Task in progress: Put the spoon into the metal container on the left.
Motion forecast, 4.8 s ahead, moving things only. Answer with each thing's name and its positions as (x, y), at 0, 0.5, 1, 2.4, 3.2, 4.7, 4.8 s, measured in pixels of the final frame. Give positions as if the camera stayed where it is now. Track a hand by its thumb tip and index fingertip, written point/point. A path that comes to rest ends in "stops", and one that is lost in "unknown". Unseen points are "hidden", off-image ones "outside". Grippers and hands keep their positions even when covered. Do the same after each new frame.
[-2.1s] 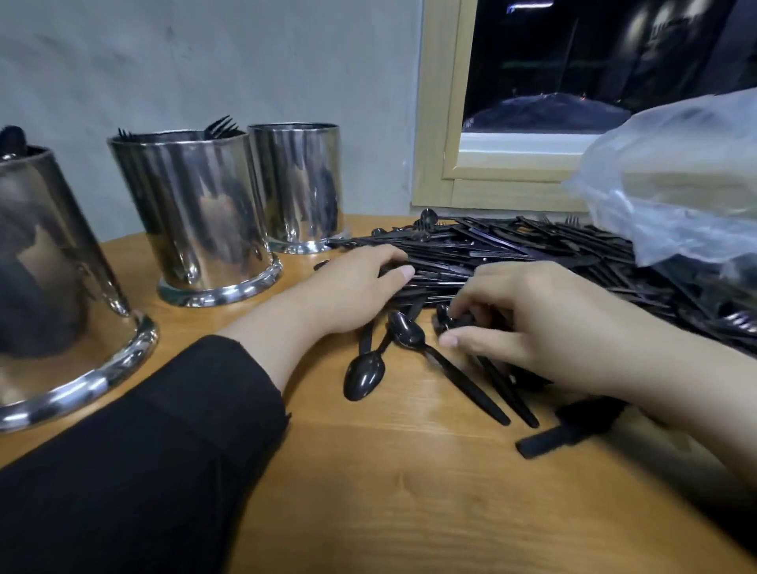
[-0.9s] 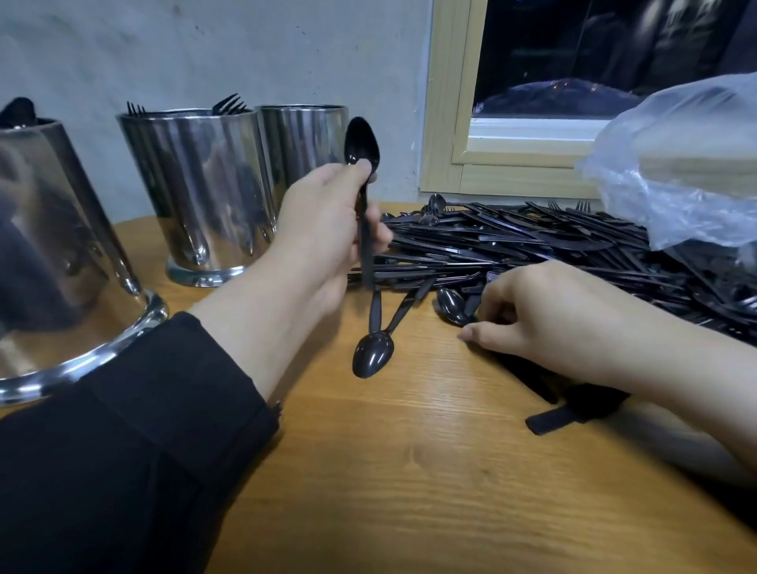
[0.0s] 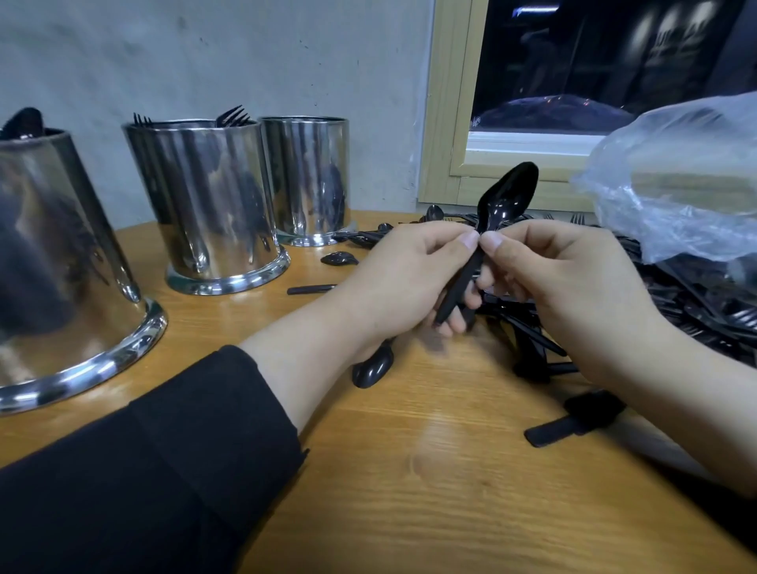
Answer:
bunch of black plastic cutlery: (477, 251) (400, 185) (404, 181) (557, 215) (512, 215) (536, 253) (532, 249)
black plastic spoon: (381, 353) (381, 353) (416, 363) hidden hidden hidden hidden
black plastic fork: hidden hidden hidden hidden (578, 299) (575, 257) (569, 251)
black plastic fork: hidden hidden hidden hidden hidden (603, 315) (602, 335)
left hand: (467, 233)/(481, 277) (397, 179)/(424, 195) (399, 176)/(424, 183) (556, 219)/(564, 251) (528, 215)/(517, 246) (558, 253)/(562, 286) (548, 249)/(558, 278)
right hand: (488, 235)/(480, 263) (404, 361)/(368, 330) (403, 378)/(365, 345) (617, 239)/(631, 270) (636, 290)/(635, 288) (662, 338)/(687, 323) (655, 328)/(681, 318)

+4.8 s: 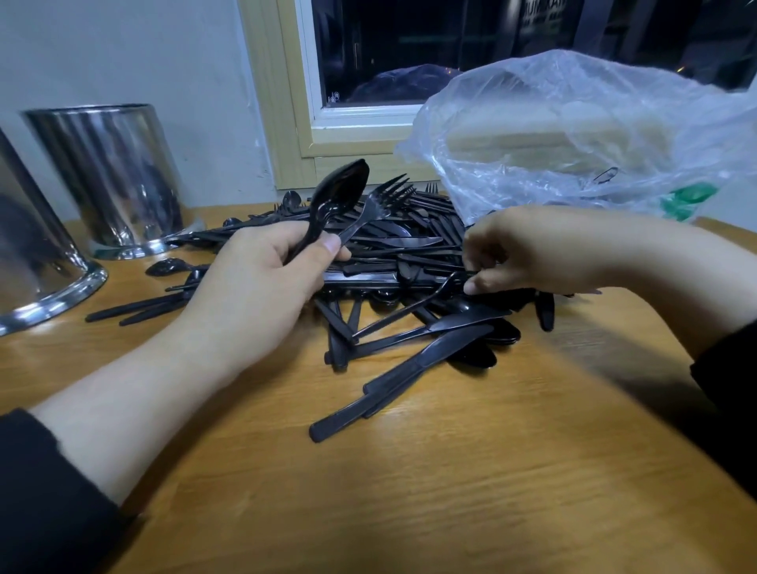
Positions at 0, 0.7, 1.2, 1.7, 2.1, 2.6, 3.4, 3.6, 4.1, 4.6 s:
bunch of black plastic cutlery: (315, 232) (349, 255) (342, 244) (331, 232) (320, 223) (309, 206) (332, 220) (345, 229) (338, 231) (332, 219)
black plastic fork: (420, 303) (379, 243) hidden hidden hidden hidden hidden hidden hidden hidden
black plastic spoon: (357, 305) (357, 305) (357, 305) (357, 305) (357, 305) (401, 235) (389, 215) (394, 222) (381, 235) (376, 203)
left hand: (331, 229)/(348, 258) (367, 260)/(353, 303) (350, 249)/(344, 280) (336, 239)/(342, 265) (334, 221)/(335, 256) (314, 209)/(330, 234) (340, 226)/(360, 246) (355, 237)/(357, 279) (350, 236)/(340, 280) (338, 223)/(343, 263)
right hand: (460, 289)/(480, 275) (419, 204)/(442, 214) (487, 308)/(492, 288) (391, 313)/(380, 291) (381, 277)/(388, 273) (436, 167)/(445, 185) (441, 160)/(434, 171) (441, 164)/(432, 176) (436, 160)/(439, 193) (458, 253)/(517, 282)

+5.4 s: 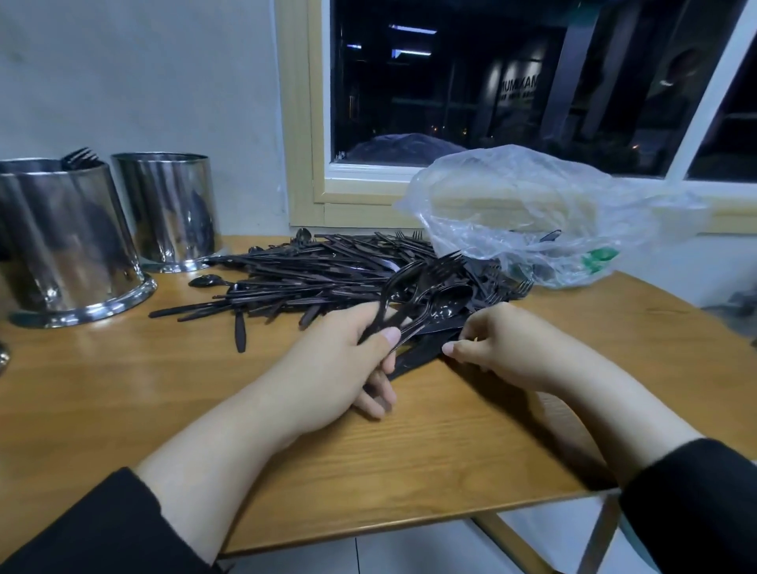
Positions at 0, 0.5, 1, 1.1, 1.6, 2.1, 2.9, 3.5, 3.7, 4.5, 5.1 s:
bunch of black plastic cutlery: (390, 317) (357, 301) (362, 294) (371, 299) (373, 307) (359, 304) (342, 292) (372, 283) (369, 292) (368, 303) (378, 308)
black plastic spoon: (412, 308) (381, 300) (390, 293) (400, 297) hidden hidden hidden hidden hidden hidden hidden
black plastic spoon: (444, 337) (435, 329) (429, 322) (414, 315) (404, 312) (404, 317) hidden hidden hidden hidden hidden
black plastic spoon: hidden hidden hidden hidden hidden (434, 343) (456, 272) (417, 281) (409, 306) (412, 339) (409, 325)
left hand: (393, 330)/(396, 353) (359, 308)/(376, 318) (367, 305)/(385, 316) (376, 308)/(394, 318) (381, 315)/(398, 308) (365, 309)/(386, 304) (348, 293)/(369, 282) (374, 303)/(392, 303) (375, 309)/(396, 293) (370, 311)/(392, 307) (389, 315)/(404, 304)
right hand: (439, 344)/(468, 358) (497, 304)/(505, 323) (477, 271)/(481, 283) (466, 272)/(468, 283) (466, 269)/(470, 291) (460, 329)/(479, 346) (510, 237)/(513, 252) (466, 276)/(469, 285) (459, 287)/(465, 291) (458, 293)/(455, 294) (461, 278)/(455, 273)

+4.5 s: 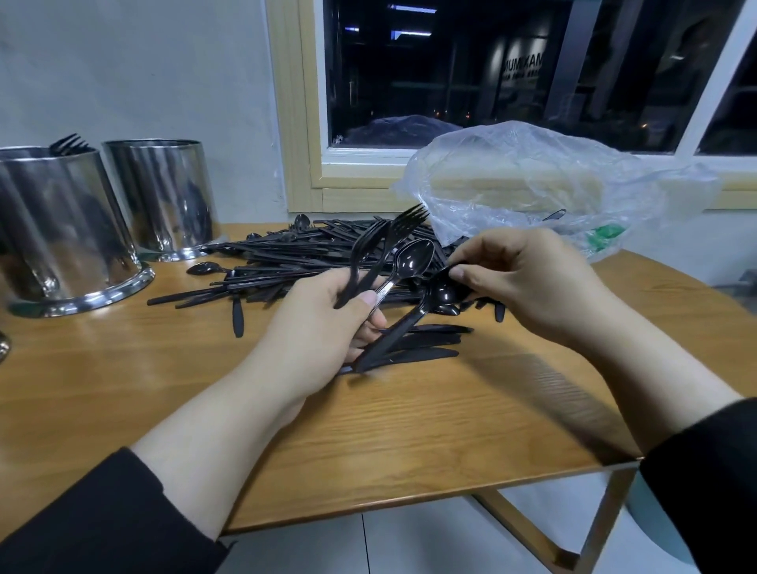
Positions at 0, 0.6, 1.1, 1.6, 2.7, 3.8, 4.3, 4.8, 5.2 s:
bunch of black plastic cutlery: (364, 284) (374, 288) (383, 295) (385, 289) (391, 274) (368, 233) (347, 227) (339, 238) (342, 236)
small stack of black plastic spoons: hidden (361, 273) (366, 287) (364, 281) (367, 276) (358, 224) (370, 156) (370, 257) (361, 252)
left hand: (367, 292)/(388, 287) (386, 295)/(401, 283) (405, 310)/(407, 304) (394, 302)/(408, 287) (396, 278)/(403, 313) (380, 232)/(378, 261) (352, 225)/(362, 247) (340, 228)/(356, 246) (345, 224)/(356, 245)
right hand: (457, 271)/(453, 272) (459, 256)/(453, 251) (445, 267)/(442, 256) (434, 258)/(425, 259) (421, 258)/(422, 266) (365, 196)/(355, 199) (393, 127)/(383, 121) (395, 211)/(386, 215) (385, 204)/(379, 204)

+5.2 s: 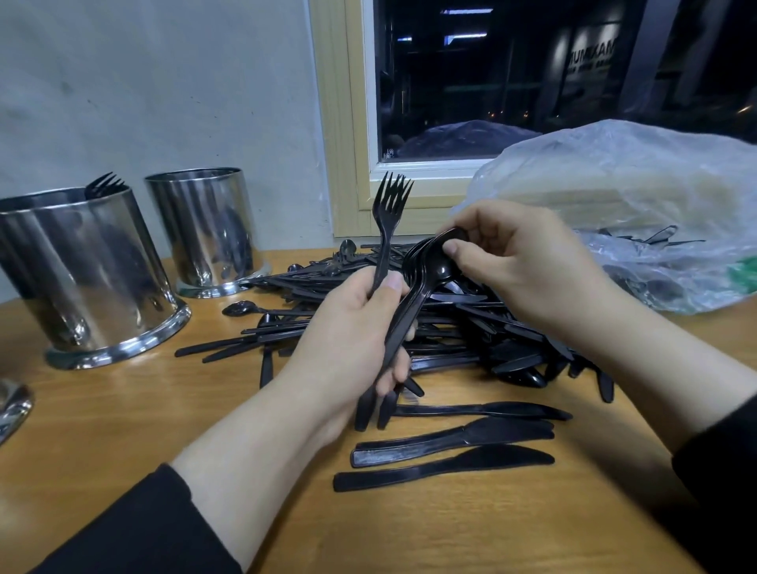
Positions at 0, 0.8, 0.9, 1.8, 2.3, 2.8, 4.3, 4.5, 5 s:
bunch of black plastic cutlery: (390, 288) (406, 288) (415, 283) (507, 290) (514, 281) (508, 279) (525, 286) (530, 290) (563, 317)
small stack of black plastic spoons: (414, 305) (425, 325) (437, 315) hidden hidden hidden hidden hidden hidden
black plastic fork: hidden hidden hidden (606, 336) (613, 331) (646, 267) (539, 267) (547, 271) hidden
black plastic fork: hidden hidden hidden (639, 377) (639, 377) (639, 377) (681, 336) (661, 321) (637, 310)
stack of black plastic spoons: hidden hidden hidden (529, 313) (532, 311) (522, 308) (548, 329) (557, 333) (598, 354)
left hand: (393, 273)/(408, 299) (430, 279)/(441, 317) (440, 277)/(454, 313) (516, 277)/(523, 314) (521, 257)/(529, 311) (503, 264)/(534, 317) (537, 292)/(539, 337) (544, 298)/(546, 345) (595, 323)/(600, 364)
right hand: (446, 245)/(439, 245) (451, 268)/(442, 263) (460, 264)/(452, 263) (648, 325)/(624, 311) (654, 334)/(650, 325) (685, 220)/(687, 227) (651, 262)/(661, 275) (673, 247)/(670, 249) (632, 251)/(636, 256)

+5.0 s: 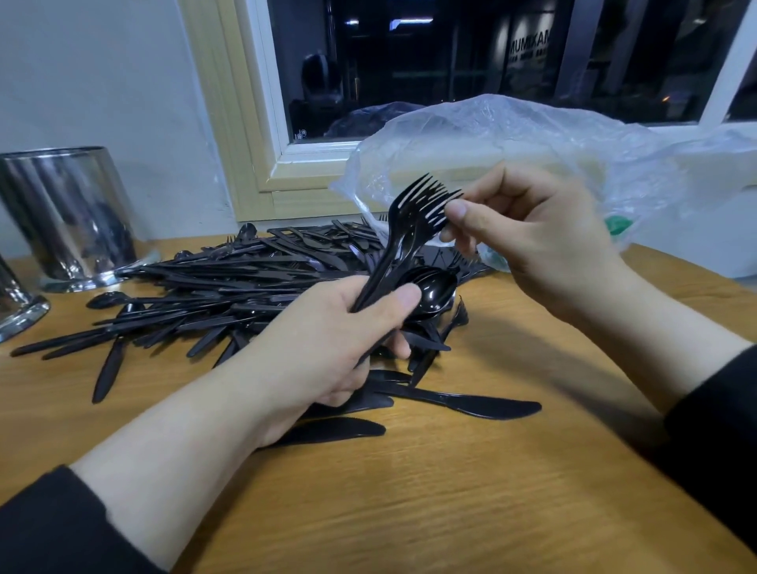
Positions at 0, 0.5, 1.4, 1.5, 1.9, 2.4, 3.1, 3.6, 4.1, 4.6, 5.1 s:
bunch of black plastic cutlery: (378, 278) (353, 254) (339, 247) (344, 249) (355, 257) (384, 277) (343, 244) (348, 246) (367, 263) (304, 234) outside
black plastic fork: (439, 343) (438, 343) (458, 286) (441, 291) (419, 282) (400, 263) hidden hidden hidden hidden hidden
black plastic fork: (435, 323) (435, 323) (435, 323) (435, 323) (435, 323) (435, 323) (428, 330) (398, 273) (380, 250) hidden hidden
stack of black plastic spoons: (412, 312) (378, 287) (364, 271) (372, 274) (382, 283) (413, 303) (371, 270) (380, 270) (399, 295) (359, 265) outside
left hand: (409, 282)/(413, 322) (366, 262)/(363, 304) (355, 252)/(358, 294) (360, 255)/(363, 298) (370, 259)/(372, 305) (408, 286)/(402, 319) (360, 251)/(360, 289) (367, 250)/(369, 302) (388, 266)/(392, 307) (320, 233)/(350, 264) outside
right hand: (451, 211)/(455, 216) (471, 321)/(453, 309) (495, 228)/(482, 233) (486, 229)/(470, 236) (472, 237)/(452, 236) (436, 217)/(453, 225) (443, 288)/(462, 295) (460, 211)/(469, 214) (438, 193)/(442, 186) (368, 221)/(355, 229) outside

